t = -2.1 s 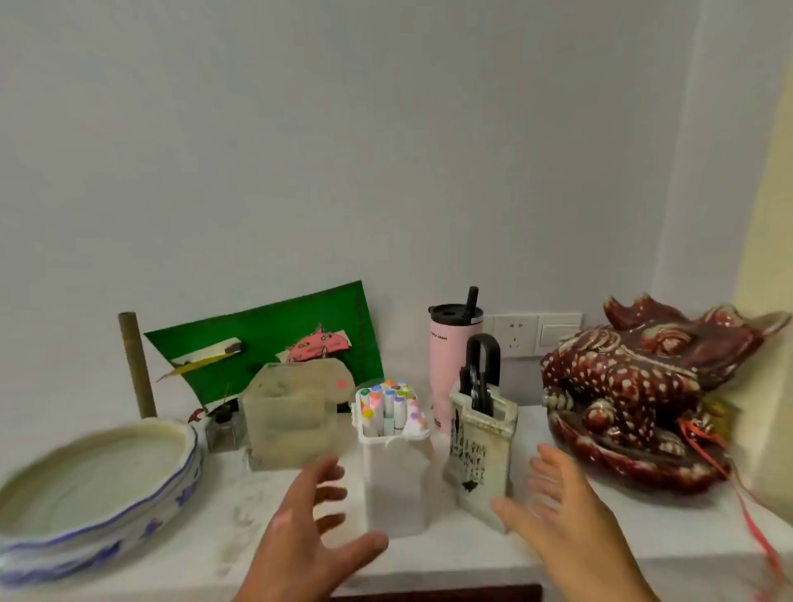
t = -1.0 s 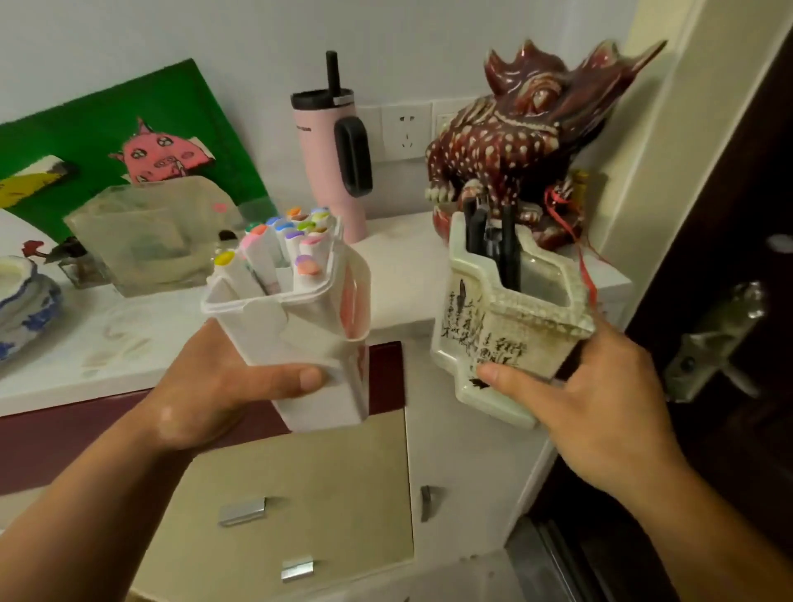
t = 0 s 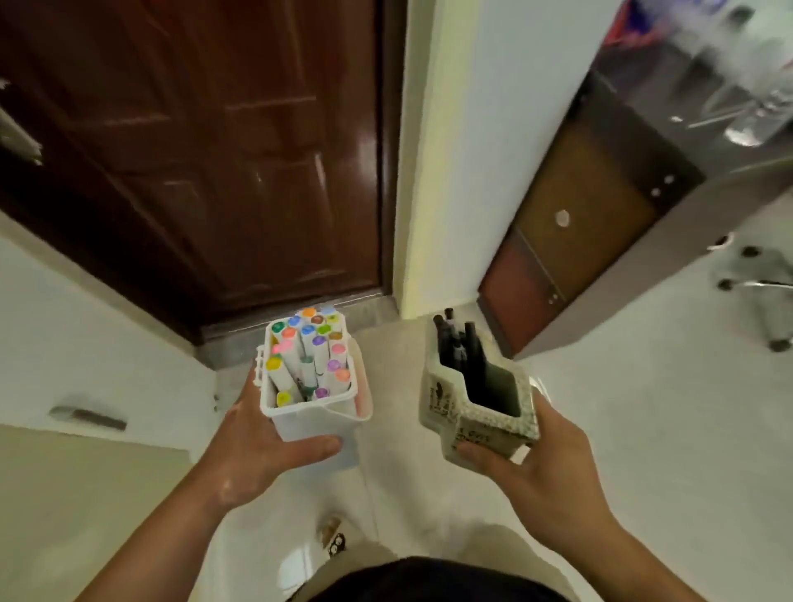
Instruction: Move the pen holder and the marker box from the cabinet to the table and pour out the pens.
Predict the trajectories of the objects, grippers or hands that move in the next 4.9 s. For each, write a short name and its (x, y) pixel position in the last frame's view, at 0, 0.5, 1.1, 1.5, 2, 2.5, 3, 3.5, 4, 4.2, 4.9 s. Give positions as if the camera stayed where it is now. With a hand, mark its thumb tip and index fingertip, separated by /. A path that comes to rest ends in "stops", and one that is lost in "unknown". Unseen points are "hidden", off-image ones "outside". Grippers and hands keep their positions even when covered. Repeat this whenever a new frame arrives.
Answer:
white plastic marker box: (310, 385) (759, 408) outside outside outside outside outside outside outside outside outside
ceramic pen holder: (477, 403) outside outside outside outside outside outside outside outside stops
bunch of white colored markers: (307, 354) outside outside outside outside outside outside outside outside outside outside
bunch of black pens: (458, 348) outside outside outside outside outside outside outside outside stops
left hand: (341, 455)/(312, 358) (777, 449)/(717, 375) outside outside outside outside outside outside outside outside outside
right hand: (454, 457)/(473, 385) outside outside outside outside outside outside outside outside outside outside

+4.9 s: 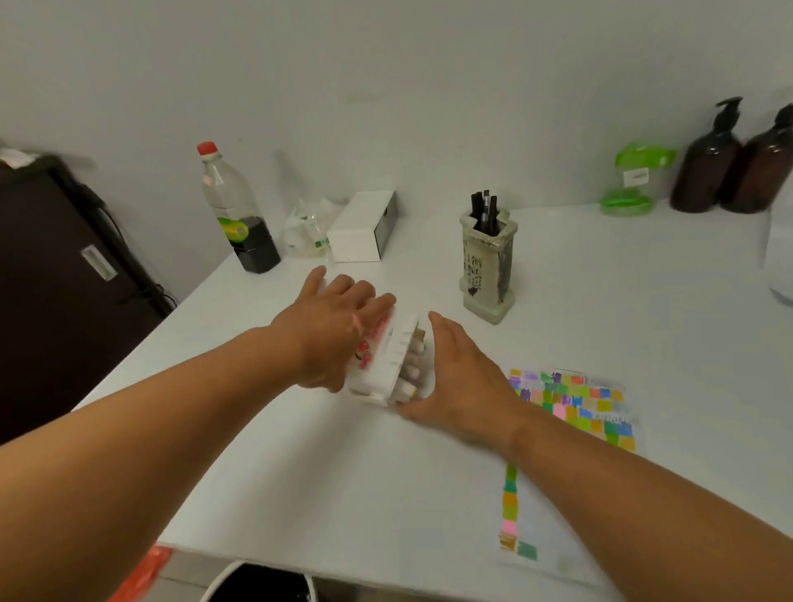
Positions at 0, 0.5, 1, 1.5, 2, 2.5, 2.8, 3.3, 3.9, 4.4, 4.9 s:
white plastic marker box: (382, 357) (364, 327) (353, 322) (310, 302) (248, 275) (291, 266) (296, 255) stops
bunch of white colored markers: (413, 364) (393, 340) (385, 348) (378, 326) (376, 320) (379, 321) (381, 319) (395, 333) (414, 336) (418, 321) (440, 306)
left hand: (343, 382)/(392, 294) (328, 348)/(384, 273) (311, 346)/(370, 269) (280, 336)/(316, 253) (256, 318)/(249, 249) (312, 278)/(275, 253) (314, 273)/(261, 262) (390, 366)/(387, 292) (398, 363)/(377, 302) (392, 365)/(386, 291) (435, 335)/(420, 285)
right hand: (387, 403)/(430, 308) (361, 369)/(406, 290) (366, 392)/(395, 308) (392, 359)/(404, 308) (391, 350)/(404, 305) (396, 355)/(406, 300) (398, 355)/(407, 300) (403, 373)/(411, 290) (428, 382)/(442, 310) (431, 366)/(449, 296) (440, 335)/(457, 285)

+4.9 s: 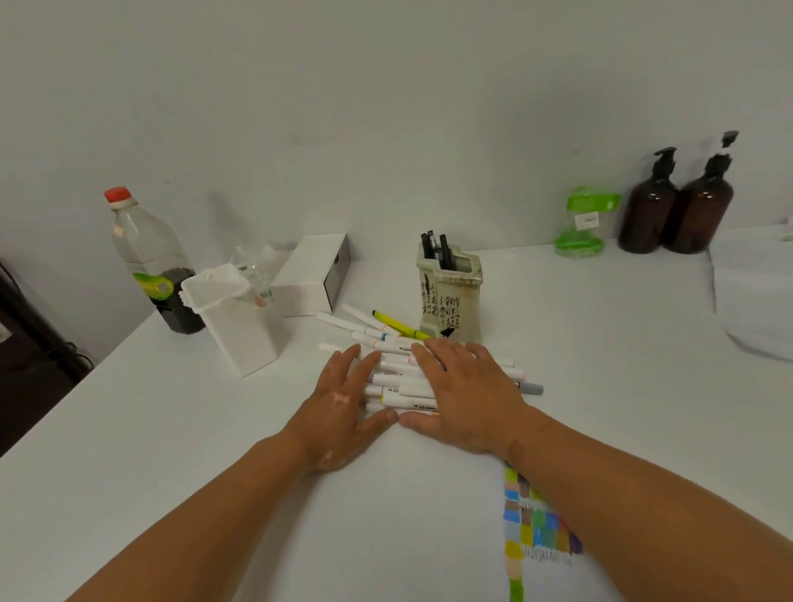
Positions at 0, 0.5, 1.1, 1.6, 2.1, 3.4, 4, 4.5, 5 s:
ceramic pen holder: (450, 295) (458, 289) (439, 288) (346, 289) (230, 435) (186, 414) (214, 404) (276, 436) (276, 432)
bunch of white colored markers: (399, 372) (413, 372) (416, 372) (399, 378) (380, 372) (412, 367) stops
bunch of black pens: (437, 249) (444, 248) (439, 245) (342, 209) (270, 399) (306, 435) (286, 464) (283, 522) (283, 522)
left hand: (395, 409)/(375, 348) (493, 293)/(415, 255) (457, 284)/(422, 274) (353, 291)/(329, 254) (254, 450)/(260, 390) (187, 458)/(181, 385) (226, 446)/(214, 374) (289, 485)/(301, 414) (281, 477)/(302, 413)
right hand: (401, 411)/(417, 346) (406, 415)/(419, 347) (406, 415)/(422, 346) (415, 415)/(429, 346) (405, 420)/(418, 340) (358, 435)/(362, 420) (341, 462)/(348, 418) (327, 426)/(336, 426) (340, 425)/(341, 428)

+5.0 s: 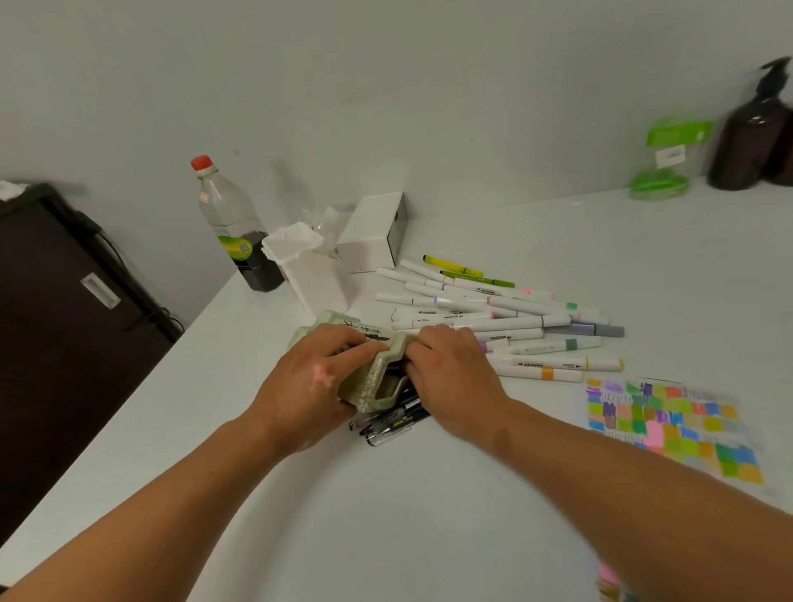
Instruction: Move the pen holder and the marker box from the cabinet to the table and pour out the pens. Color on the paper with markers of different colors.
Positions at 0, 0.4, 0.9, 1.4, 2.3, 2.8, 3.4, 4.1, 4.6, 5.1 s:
ceramic pen holder: (362, 364) (358, 358) (345, 351) (263, 327) (280, 333) stops
bunch of black pens: (394, 421) (394, 421) (394, 421) (394, 421) (435, 397) (454, 348) (424, 355) stops
paper with colored squares: (675, 459) (675, 459) (675, 459) (675, 459) (675, 459) (719, 514) (723, 498) (678, 462) stops
white marker with orange band: (533, 372) (533, 372) (533, 372) (533, 372) (533, 372) (533, 372) (533, 372) (547, 346) (603, 334) (653, 346)
left hand: (367, 404)/(383, 347) (366, 399)/(385, 348) (347, 392)/(358, 329) (278, 340)/(241, 300) (456, 421)/(423, 351) (466, 362)/(450, 316) (556, 400)/(540, 370) (639, 478)/(612, 415) (600, 343)/(599, 331) (617, 361)/(631, 362)
right hand: (415, 363)/(416, 365) (406, 356)/(402, 360) (425, 345)/(424, 348) (488, 369)/(481, 368) (487, 406)/(486, 368) (603, 465)/(596, 432) (613, 440)/(599, 412) (577, 355)/(592, 356) (647, 350)/(652, 348) (622, 350)/(624, 343)

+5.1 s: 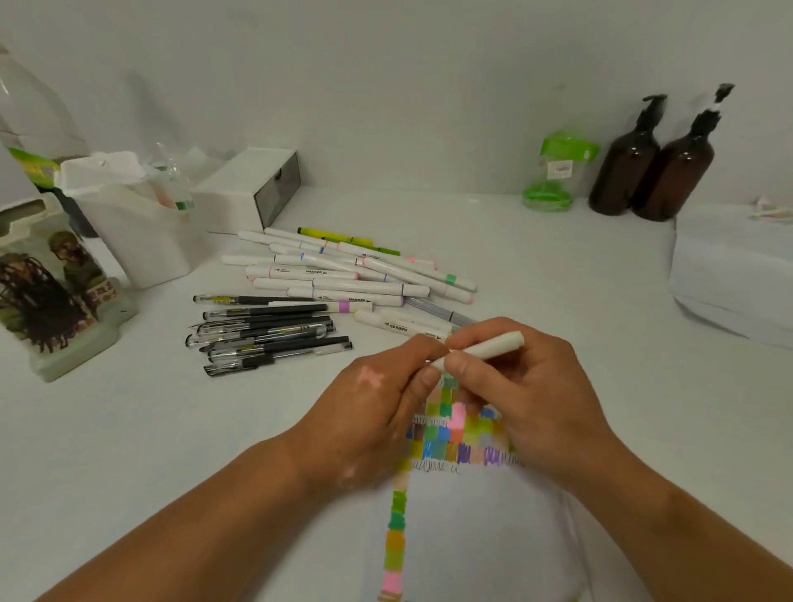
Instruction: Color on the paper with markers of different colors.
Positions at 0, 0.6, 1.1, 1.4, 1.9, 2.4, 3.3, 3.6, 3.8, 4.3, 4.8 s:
paper with colored squares: (471, 490) (474, 487) (459, 466) (457, 466) (455, 468) (460, 471) (462, 464) stops
white marker with orange band: (477, 353) (539, 354) (523, 389) (498, 404) (496, 410) (498, 408) (535, 358) (523, 364) (518, 363) (485, 372) (438, 382)
left hand: (441, 366)/(460, 368) (455, 502)/(454, 390) (450, 475)/(440, 367) (449, 480)/(439, 369) (449, 483)/(436, 369) (452, 480)/(437, 373) (415, 381)/(422, 357) (426, 391)/(435, 354) (429, 394)/(439, 360) (433, 396)/(446, 375) (408, 374)/(413, 357)
right hand: (450, 354)/(451, 346) (522, 344)/(495, 356) (459, 401)/(463, 407) (454, 421)/(458, 428) (454, 428)/(456, 438) (459, 421)/(462, 431) (506, 363)/(504, 368) (502, 367)/(492, 367) (500, 369)/(490, 368) (480, 374)/(480, 371) (483, 382)/(455, 366)

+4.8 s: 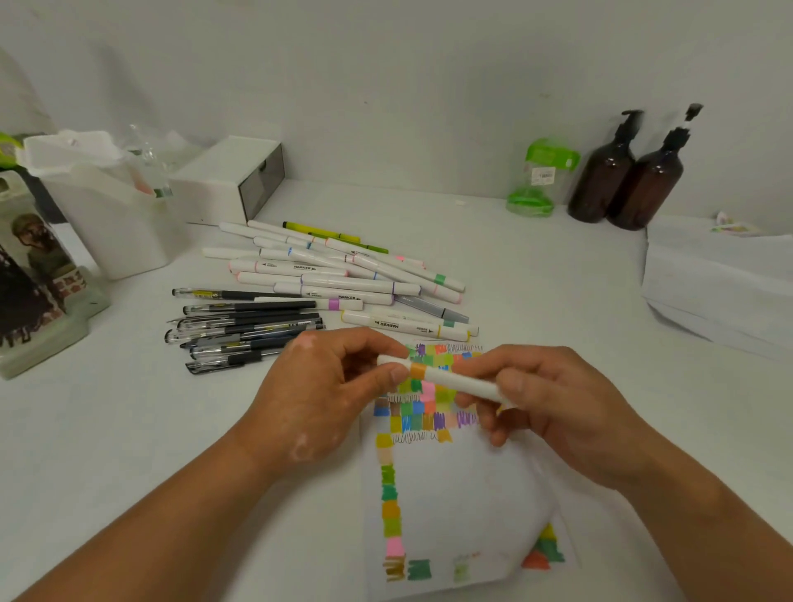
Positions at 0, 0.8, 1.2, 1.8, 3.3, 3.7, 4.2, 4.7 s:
paper with colored squares: (458, 465) (458, 465) (458, 465) (458, 465) (424, 442) stops
white marker with orange band: (452, 380) (541, 365) (577, 358) stops
white marker with yellow end: (405, 325) (405, 325) (392, 323) (485, 321) (503, 379) (500, 383) (503, 378) (517, 366)
left hand: (406, 373)/(411, 356) (392, 368)/(391, 367) (388, 368)/(392, 369) (395, 366)/(408, 348) (441, 459)/(417, 375) (440, 460)/(416, 372) (442, 460)/(417, 373) (443, 454)/(419, 366)
right hand: (484, 382)/(454, 366) (541, 323)/(545, 319) (412, 324)/(404, 319) (473, 334)/(469, 320) (436, 397)/(438, 395) (435, 401)/(437, 400) (439, 399)/(440, 401) (451, 383)/(453, 390)

